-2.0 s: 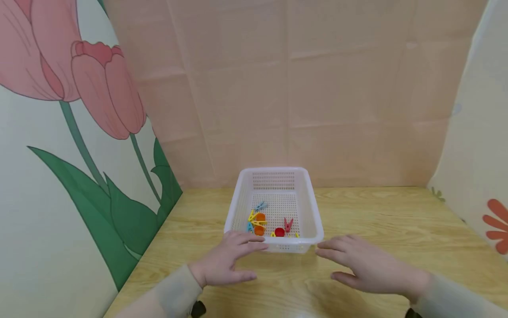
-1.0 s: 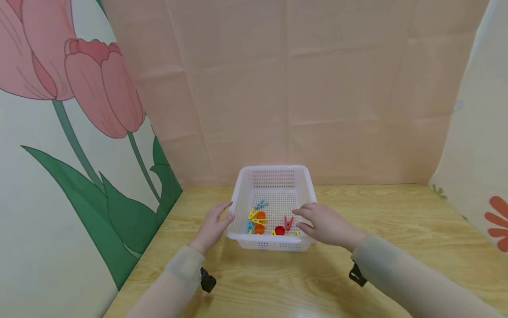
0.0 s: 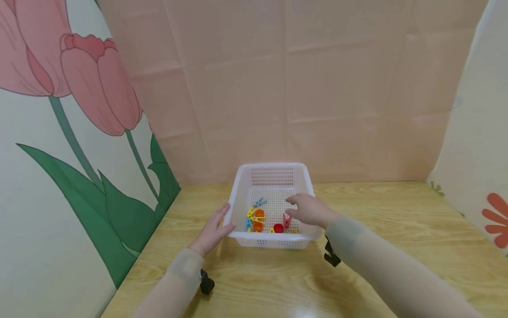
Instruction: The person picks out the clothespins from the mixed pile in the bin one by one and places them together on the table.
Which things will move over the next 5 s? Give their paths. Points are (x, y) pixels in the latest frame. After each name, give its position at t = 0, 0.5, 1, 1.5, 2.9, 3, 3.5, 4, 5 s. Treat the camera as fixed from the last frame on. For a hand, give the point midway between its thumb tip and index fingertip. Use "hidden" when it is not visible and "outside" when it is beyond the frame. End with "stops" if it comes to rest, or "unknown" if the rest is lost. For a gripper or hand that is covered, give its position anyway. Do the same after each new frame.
red clothespin: (287, 222) (287, 222) (287, 222) (287, 222) (286, 231) (286, 231) (285, 232) (271, 227) (263, 212)
right hand: (295, 207) (287, 209) (283, 206) (284, 197) (286, 222) (287, 222) (287, 224) (276, 220) (274, 207)

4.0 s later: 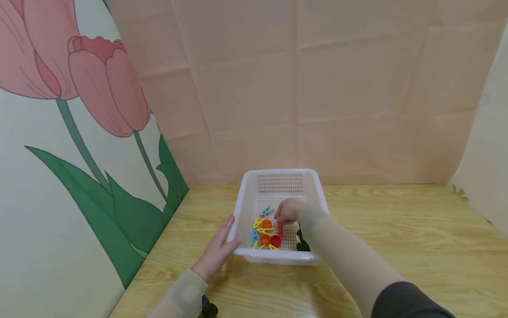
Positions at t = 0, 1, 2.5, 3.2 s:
red clothespin: (280, 229) (272, 213) (320, 190) (338, 203)
left hand: (246, 226) (246, 230) (242, 238) unknown
right hand: (285, 221) (283, 208) (339, 190) (355, 205)

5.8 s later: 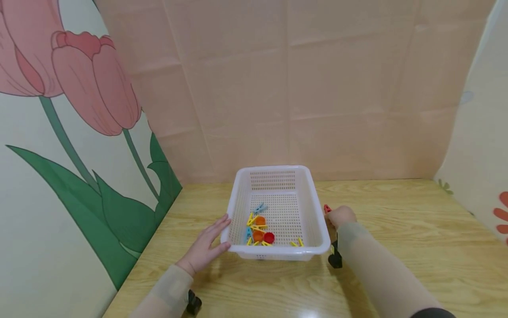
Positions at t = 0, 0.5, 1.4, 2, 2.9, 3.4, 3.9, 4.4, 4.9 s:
right hand: (336, 220) (336, 220) (339, 209) (329, 192) (278, 187) (272, 193) (270, 203) (268, 210) (267, 216)

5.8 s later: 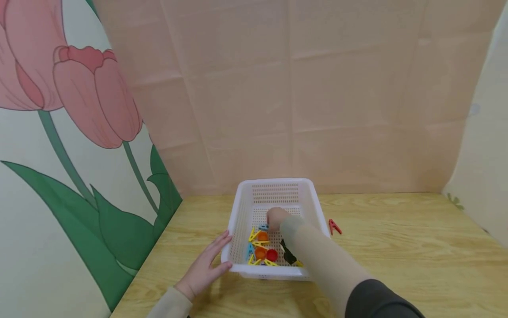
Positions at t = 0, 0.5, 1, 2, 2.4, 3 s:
light blue clothespin: (264, 227) (264, 226) (258, 217) (255, 205) (266, 198) (296, 192)
right hand: (277, 229) (279, 228) (271, 219) (269, 207) (280, 200) (312, 194)

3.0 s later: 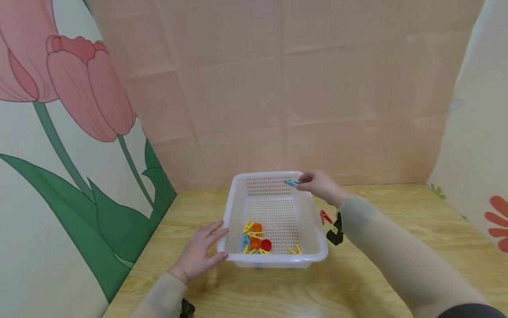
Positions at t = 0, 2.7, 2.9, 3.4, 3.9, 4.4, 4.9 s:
light blue clothespin: (292, 183) (338, 215) stops
right hand: (306, 185) (352, 221) (351, 222) (349, 223) (351, 222) (344, 204) (331, 182)

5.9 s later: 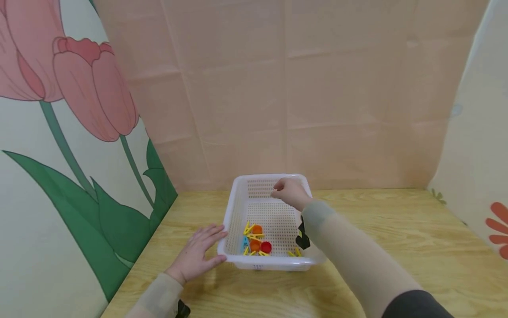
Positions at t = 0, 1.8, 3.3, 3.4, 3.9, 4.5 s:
yellow clothespin: (256, 237) (256, 237) (255, 232) (256, 231) (256, 218) (259, 206)

